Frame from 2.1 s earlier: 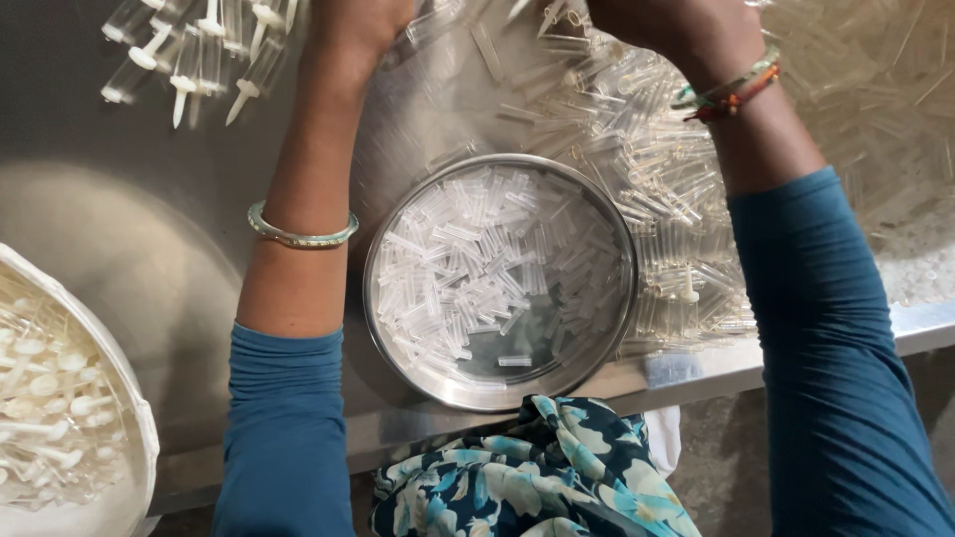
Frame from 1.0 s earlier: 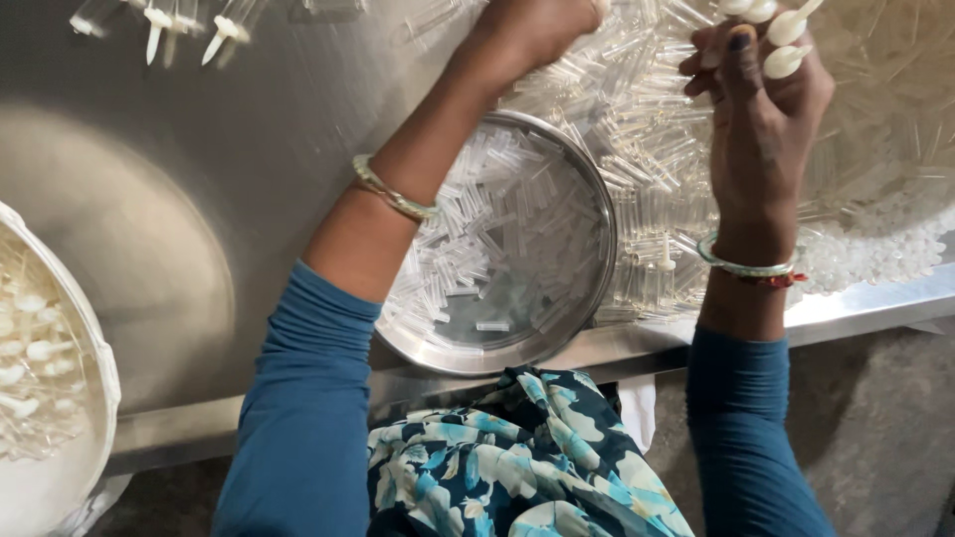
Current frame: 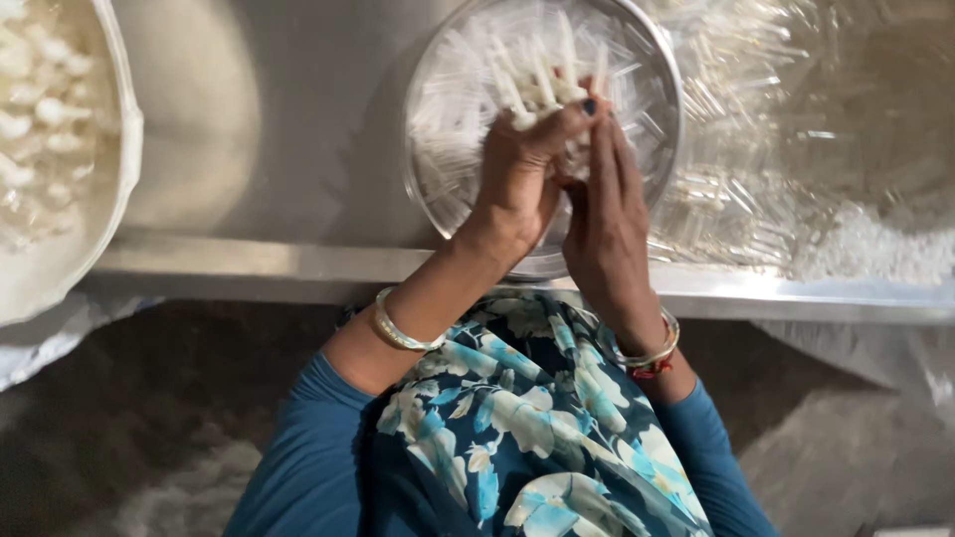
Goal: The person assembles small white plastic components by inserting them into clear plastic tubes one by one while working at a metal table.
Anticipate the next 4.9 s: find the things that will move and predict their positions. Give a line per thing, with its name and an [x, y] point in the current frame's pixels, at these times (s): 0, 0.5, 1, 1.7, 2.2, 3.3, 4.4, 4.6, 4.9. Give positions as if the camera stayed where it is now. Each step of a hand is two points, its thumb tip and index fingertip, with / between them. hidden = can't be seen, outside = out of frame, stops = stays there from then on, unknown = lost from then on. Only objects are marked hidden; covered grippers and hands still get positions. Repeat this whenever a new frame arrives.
bunch of clear tubes with white nozzles: [549, 101] [527, 125] [542, 159] [529, 186] [488, 241] [527, 313] [523, 322] [517, 315] [503, 302]
left hand: [584, 115]/[584, 87] [579, 147]/[577, 124] [576, 187]/[569, 149] [559, 227]/[576, 192] [522, 273]/[514, 233] [544, 338]/[534, 282] [537, 350]/[530, 291] [534, 348]/[527, 298] [526, 338]/[516, 287]
right hand: [582, 183]/[603, 107] [564, 210]/[575, 148] [605, 187]/[611, 163] [559, 257]/[568, 231] [620, 213]/[618, 201] [575, 319]/[588, 304] [569, 320]/[566, 300] [552, 302]/[552, 290] [546, 240]/[539, 235]

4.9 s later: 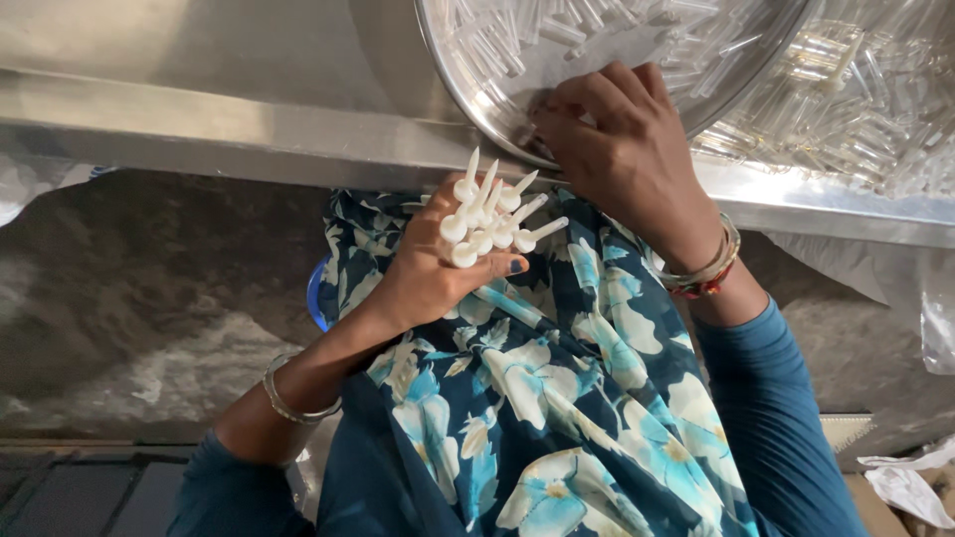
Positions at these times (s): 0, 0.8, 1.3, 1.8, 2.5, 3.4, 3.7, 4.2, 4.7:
bunch of clear tubes with white nozzles: [489, 218] [511, 240] [503, 218] [518, 241] [503, 226] [516, 238] [503, 228] [516, 247] [513, 242]
left hand: [515, 266]/[508, 200] [525, 264]/[522, 203] [521, 261]/[506, 182] [527, 269]/[520, 203] [523, 275]/[524, 211] [521, 274]/[521, 219] [518, 278]/[524, 213] [526, 286]/[534, 209] [522, 287]/[537, 232]
right hand: [553, 136]/[547, 129] [557, 238]/[600, 215] [592, 89]/[620, 73] [599, 215]/[612, 188] [643, 66]/[642, 56] [592, 176]/[594, 156] [610, 62]/[611, 61] [578, 201]/[572, 183] [562, 79]/[583, 72]

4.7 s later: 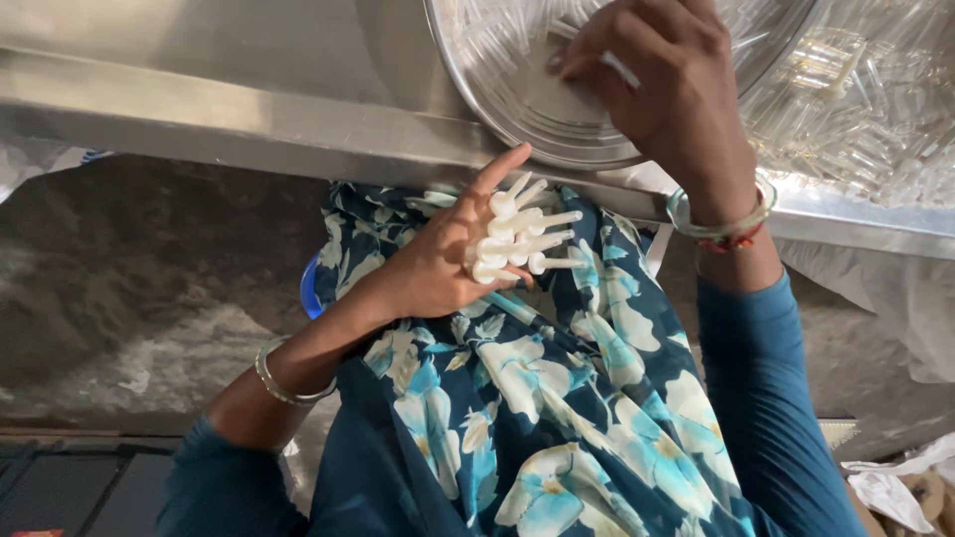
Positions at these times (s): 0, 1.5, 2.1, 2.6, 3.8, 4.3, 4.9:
bunch of clear tubes with white nozzles: [516, 237] [512, 220] [525, 244] [511, 211] [519, 204] [522, 212] [531, 233]
left hand: [524, 283]/[542, 228] [520, 274]/[536, 191] [529, 278]/[541, 183] [528, 267]/[532, 174] [535, 264]/[531, 159] [533, 266]/[536, 158] [532, 273]/[539, 177]
right hand: [574, 73]/[597, 67] [625, 140]/[613, 136] [567, 258]/[560, 226] [621, 40]/[624, 38] [620, 34]/[657, 17] [602, 186]/[616, 171] [586, 249]/[577, 240]

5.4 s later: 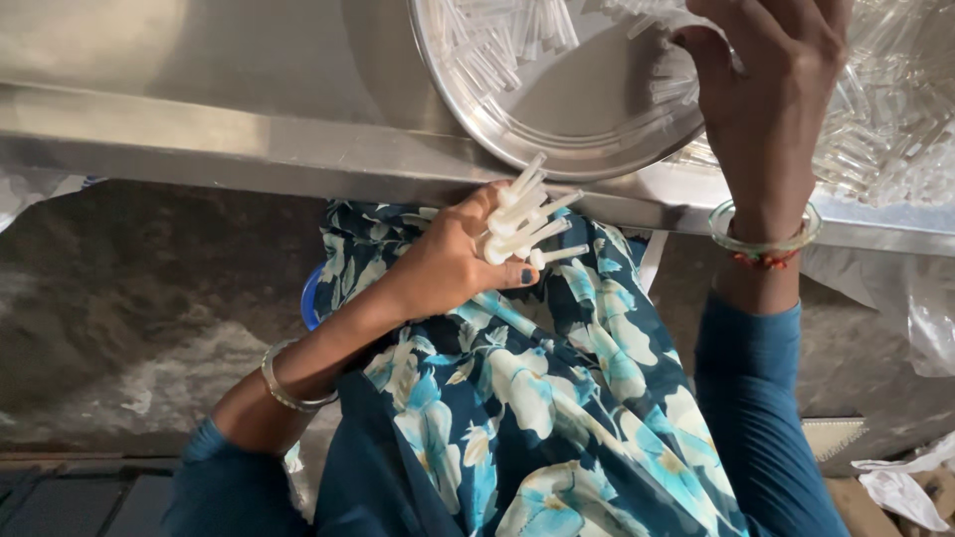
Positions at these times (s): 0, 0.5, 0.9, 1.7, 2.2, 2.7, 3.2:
bunch of clear tubes with white nozzles: [522, 222] [521, 221] [532, 226] [467, 238] [408, 238] hidden hidden
left hand: [534, 275]/[535, 195] [536, 277]/[537, 191] [531, 260]/[533, 187] [501, 313]/[524, 281] [497, 328]/[523, 287] [514, 349]/[551, 302] [543, 311]/[558, 260]
right hand: [691, 31]/[706, 11] [587, 240]/[581, 225] [560, 250]/[605, 217] [665, 319]/[617, 251] [617, 386]/[581, 325] [638, 448]/[618, 404] [785, 393]/[853, 353]

